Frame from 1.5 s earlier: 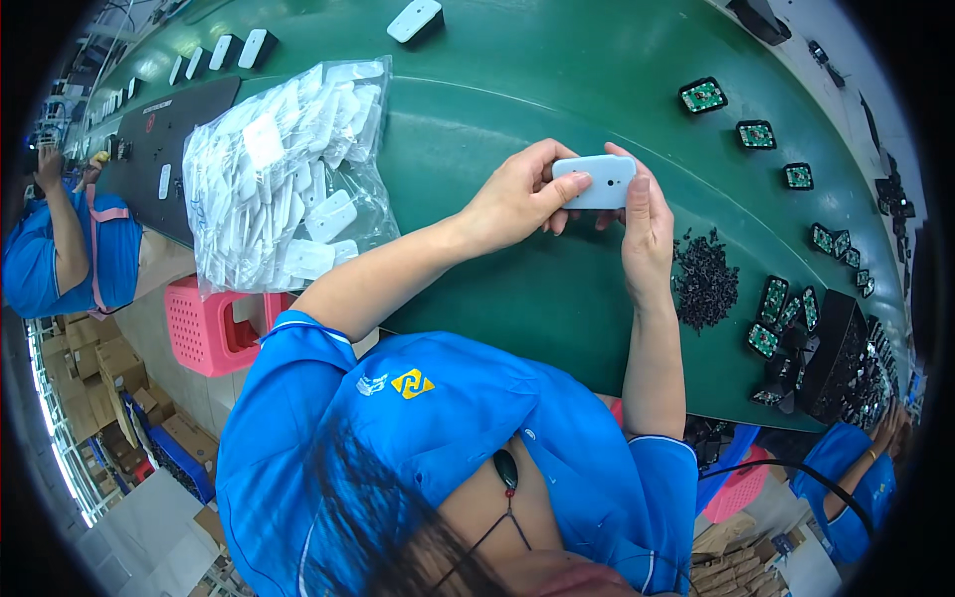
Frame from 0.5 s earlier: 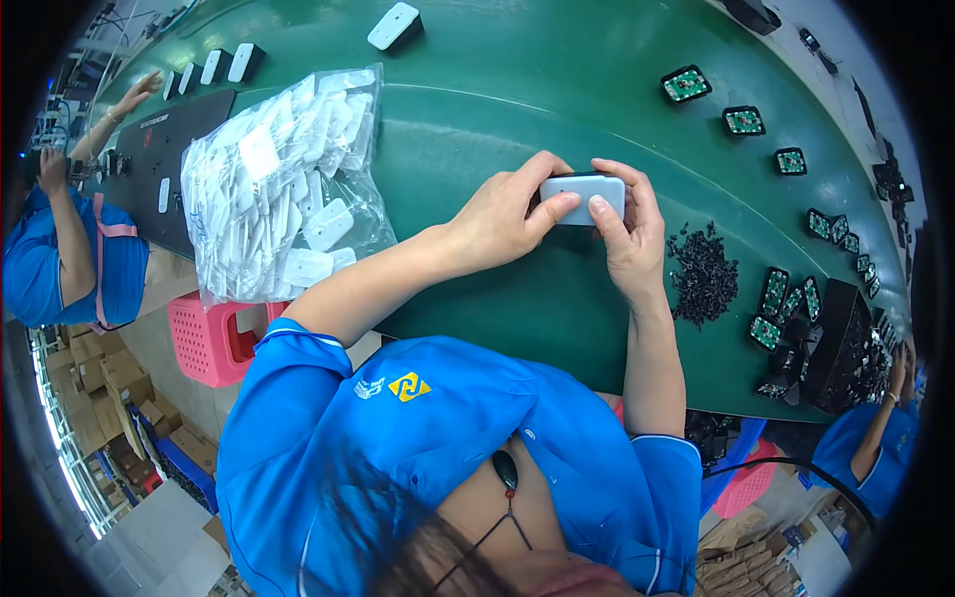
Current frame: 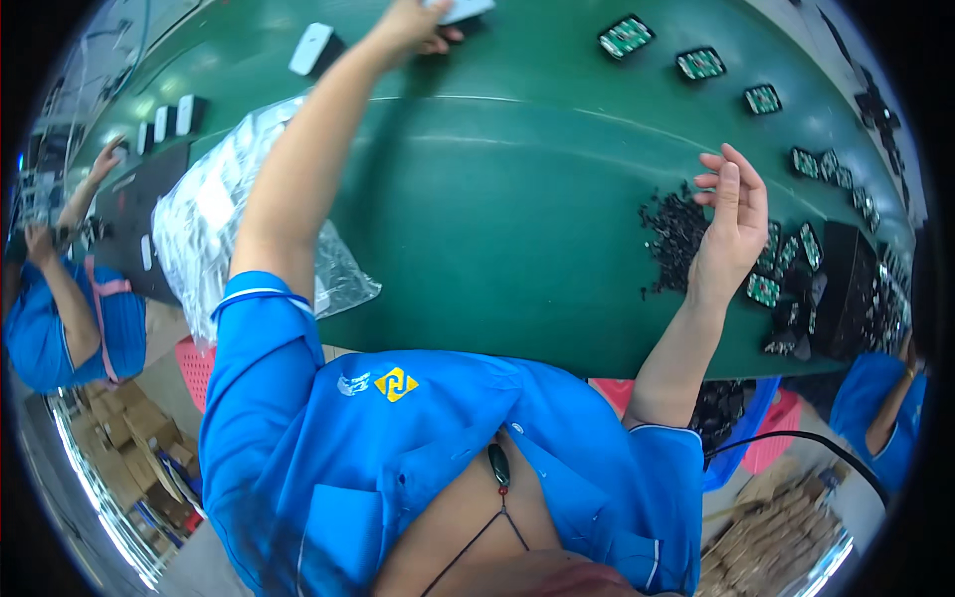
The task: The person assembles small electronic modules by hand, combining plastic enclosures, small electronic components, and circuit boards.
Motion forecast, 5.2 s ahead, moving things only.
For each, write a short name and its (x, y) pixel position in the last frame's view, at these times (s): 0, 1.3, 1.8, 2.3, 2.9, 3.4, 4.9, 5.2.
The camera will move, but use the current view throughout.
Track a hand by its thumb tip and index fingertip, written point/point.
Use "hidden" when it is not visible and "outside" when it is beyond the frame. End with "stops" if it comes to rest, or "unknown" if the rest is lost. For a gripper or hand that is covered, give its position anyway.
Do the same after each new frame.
black module with white cover: (463, 7) (371, 28) stops
white plastic cover: hidden (280, 249) (481, 210) (511, 207) (530, 188) (534, 175) (505, 166) (492, 163)
black housing with circuit board: (625, 36) (625, 36) (625, 36) (625, 36) (625, 36) (625, 36) (625, 36) (568, 28)
small black pin: hidden (619, 181) (540, 177) (533, 189) (544, 180) (527, 185) (505, 162) (499, 152)
left hand: (439, 2)/(432, 14) (291, 263)/(287, 235) (486, 192)/(501, 167) (520, 190)/(519, 186) (518, 206)/(530, 183) (511, 198)/(521, 182) (480, 148)/(489, 142) (492, 131)/(492, 123)
right hand: (728, 166)/(721, 149) (626, 176)/(628, 173) (548, 184)/(553, 151) (538, 200)/(542, 187) (549, 190)/(559, 183) (534, 194)/(549, 196) (522, 168)/(539, 141) (598, 36)/(570, 14)

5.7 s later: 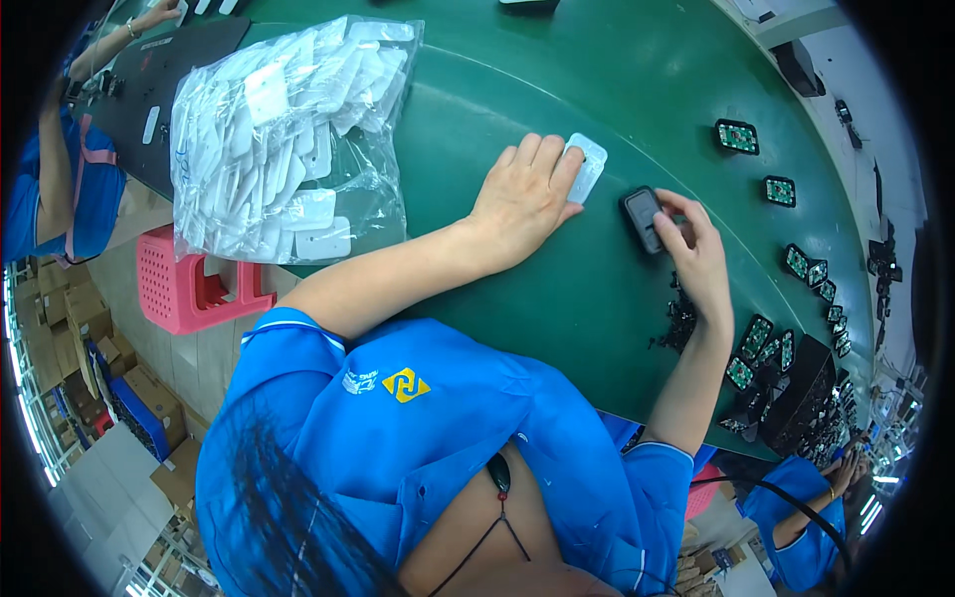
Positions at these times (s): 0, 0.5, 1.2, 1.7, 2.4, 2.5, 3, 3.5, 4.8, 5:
white plastic cover: (583, 167) (593, 184) hidden hidden hidden hidden (613, 175) (642, 141) (560, 24) (560, 24)
black housing with circuit board: (646, 219) (654, 211) (576, 184) (580, 187) (587, 185) (586, 185) (609, 193) (643, 148) (561, 38) (561, 38)
left hand: (574, 215)/(577, 153) (566, 183)/(604, 146) (532, 180)/(578, 162) (521, 161)/(584, 164) (534, 165)/(587, 162) (549, 173)/(591, 160) (608, 173)/(596, 158) (637, 134)/(619, 127) (453, 24)/(437, 16) (301, 144)/(307, 138)
right hand: (657, 217)/(660, 200) (655, 236)/(676, 199) (593, 208)/(590, 167) (596, 207)/(593, 168) (596, 202)/(596, 168) (602, 194)/(604, 160) (625, 176)/(632, 156) (701, 178)/(693, 153) (718, 262)/(724, 262) (721, 257)/(728, 254)

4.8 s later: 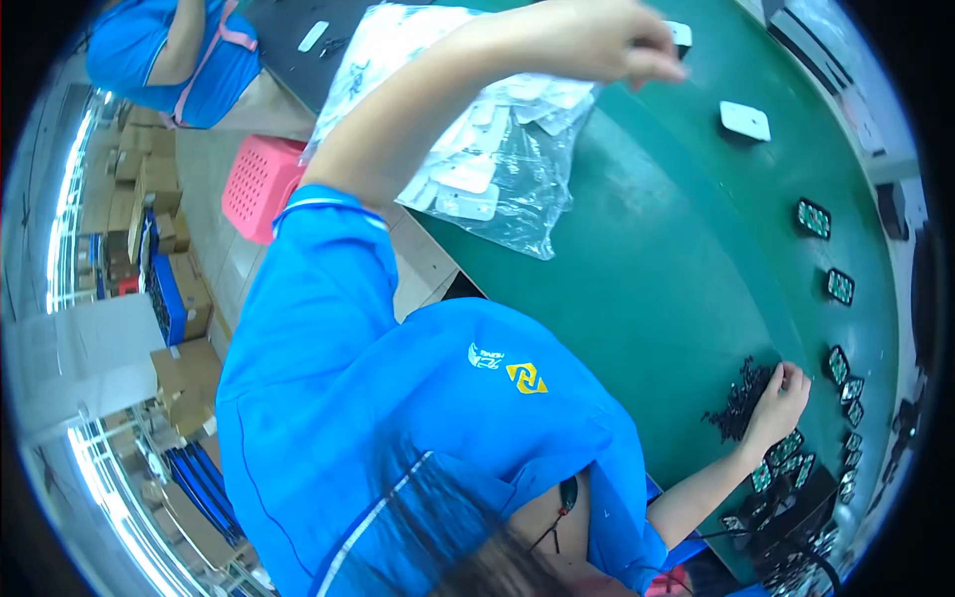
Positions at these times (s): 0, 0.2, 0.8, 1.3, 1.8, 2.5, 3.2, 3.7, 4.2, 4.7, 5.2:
white plastic cover: hidden (460, 173) (485, 175) (689, 291) (709, 285) (686, 303) (719, 284) (722, 287) (709, 286) (714, 296) (698, 257)
small black pin: hidden hidden (757, 305) (722, 295) (717, 297) (711, 301) (720, 291) (710, 287) (701, 284) (709, 288) (697, 250)
left hand: (671, 79)/(653, 64) (491, 115)/(495, 112) (475, 189)/(493, 149) (700, 289)/(713, 272) (700, 298)/(717, 293) (704, 303)/(706, 292) (702, 281)/(704, 279) (700, 287)/(708, 284) (695, 285)/(693, 282) (707, 267)/(706, 269) (699, 222)/(697, 220)
right hand: (780, 369)/(785, 371) (786, 364)/(792, 365) (758, 316)/(765, 299) (730, 303)/(744, 289) (713, 299)/(725, 283) (714, 305)/(719, 304) (719, 300)/(730, 301) (708, 292)/(713, 306) (702, 297)/(725, 280) (714, 297)/(722, 289) (792, 213)/(812, 193)

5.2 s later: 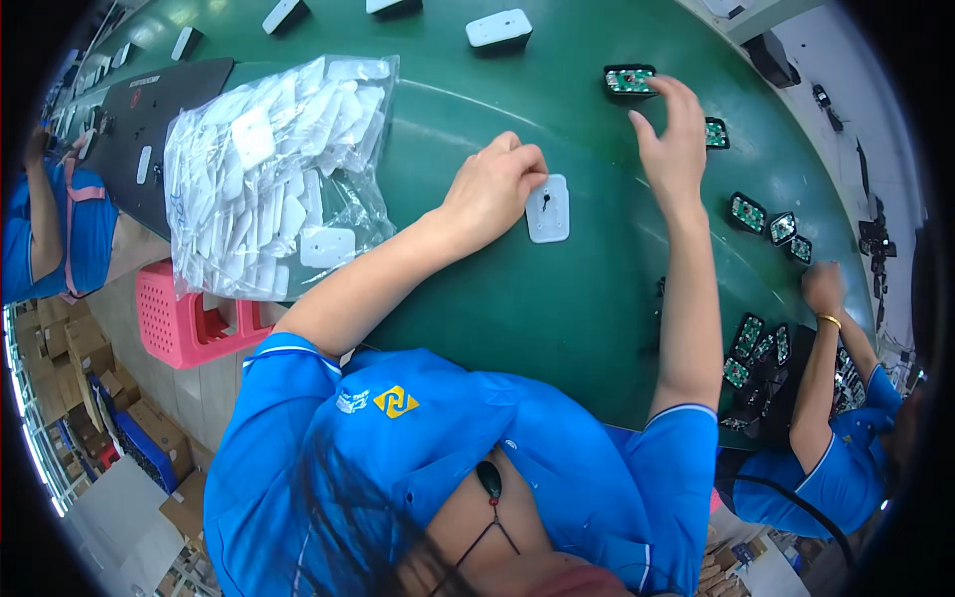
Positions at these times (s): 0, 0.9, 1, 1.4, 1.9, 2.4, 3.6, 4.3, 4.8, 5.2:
white plastic cover: (548, 207) (555, 199) (564, 192) (563, 212) hidden hidden (568, 61) (525, 53) stops
black housing with circuit board: (630, 81) (644, 243) (641, 242) (609, 219) (560, 213) (579, 206) (570, 76) (547, 73) (524, 70) (524, 70)
small black pin: (546, 200) (564, 183) (566, 181) hidden hidden hidden hidden hidden hidden hidden
left hand: (537, 172)/(534, 171) (560, 230)/(549, 176) (552, 223)/(555, 177) (543, 205)/(578, 169) (520, 203)/(564, 186) (555, 209)/(574, 174) (547, 57)/(533, 67) (568, 114)/(559, 71) (424, 164)/(419, 146) (344, 240)/(349, 219)
right hand: (638, 111)/(652, 82) (647, 246)/(659, 221) (643, 254)/(658, 222) (624, 237)/(636, 203) (590, 226)/(583, 191) (599, 202)/(593, 169) (760, 263)/(754, 242) (660, 284)/(666, 279) (662, 274)/(666, 272) (640, 259)/(643, 256)

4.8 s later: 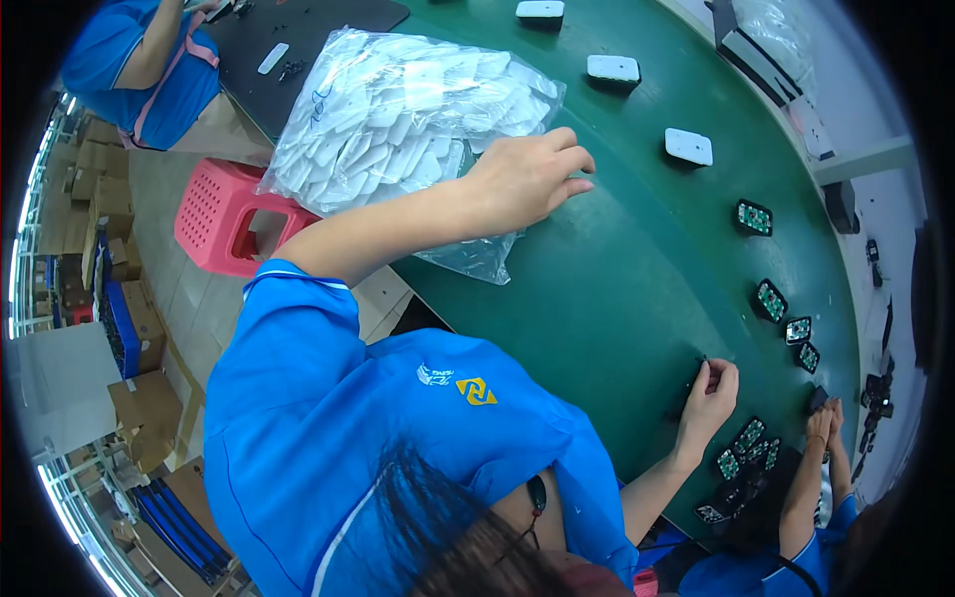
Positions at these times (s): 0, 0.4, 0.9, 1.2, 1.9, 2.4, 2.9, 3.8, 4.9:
white plastic cover: hidden hidden hidden (553, 226) (661, 309) (665, 324) (675, 297) (663, 310) (648, 266)
black housing with circuit board: (754, 218) (754, 218) (754, 218) (754, 218) (754, 218) (754, 218) (754, 218) (754, 218) (739, 194)
small black pin: hidden (700, 335) (678, 303) (681, 304) (678, 306) (700, 296) (664, 299) hidden hidden
left hand: (584, 189)/(584, 172) (480, 217)/(496, 202) (422, 160)/(428, 143) (542, 214)/(571, 181) (661, 300)/(679, 275) (662, 330)/(666, 309) (652, 303)/(656, 298) (650, 310)/(647, 305) (657, 267)/(651, 233)
right hand: (707, 365)/(710, 364) (697, 345)/(699, 343) (676, 314)/(679, 309) (679, 318)/(679, 312) (678, 320)/(681, 319) (698, 310)/(702, 307) (666, 315)/(677, 318) (659, 315)/(671, 304) (730, 198)/(752, 185)

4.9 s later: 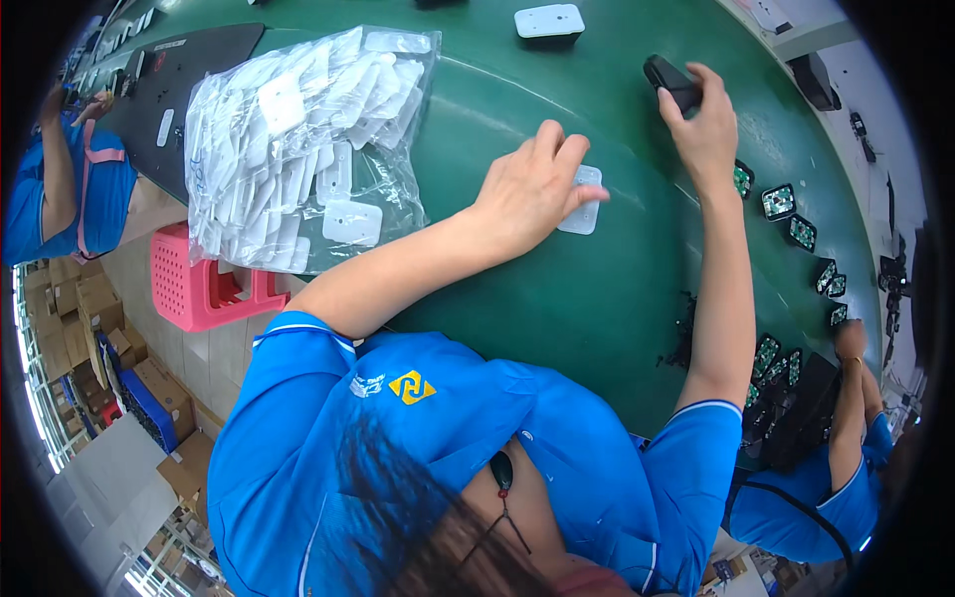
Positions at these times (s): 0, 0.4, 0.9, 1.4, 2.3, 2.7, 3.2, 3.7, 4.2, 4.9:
white plastic cover: (580, 200) (589, 175) (599, 199) (614, 160) (635, 98) (605, 76) (600, 65) stops
black housing with circuit board: (673, 84) (669, 234) (650, 223) (598, 207) (635, 108) (605, 91) (598, 80) stops
white plastic cover: (352, 222) (352, 222) (352, 222) (352, 222) (352, 222) (352, 222) (352, 222) (352, 222) (363, 230) (572, 252)
left hand: (594, 197)/(574, 161) (587, 223)/(584, 168) (569, 193)/(600, 166) (546, 195)/(594, 185) (624, 96)/(608, 101) (601, 65)/(581, 62) (466, 38)/(453, 15) (314, 186)/(330, 164) (345, 257)/(340, 211) (540, 244)/(549, 243)
right hand: (665, 91)/(688, 68) (679, 241)/(696, 221) (657, 252)/(677, 217) (613, 226)/(619, 188) (731, 227)/(729, 206) (732, 306)/(737, 297) (685, 288)/(690, 289) (674, 260)/(678, 250) (651, 257)/(653, 251) (589, 265)/(602, 259)

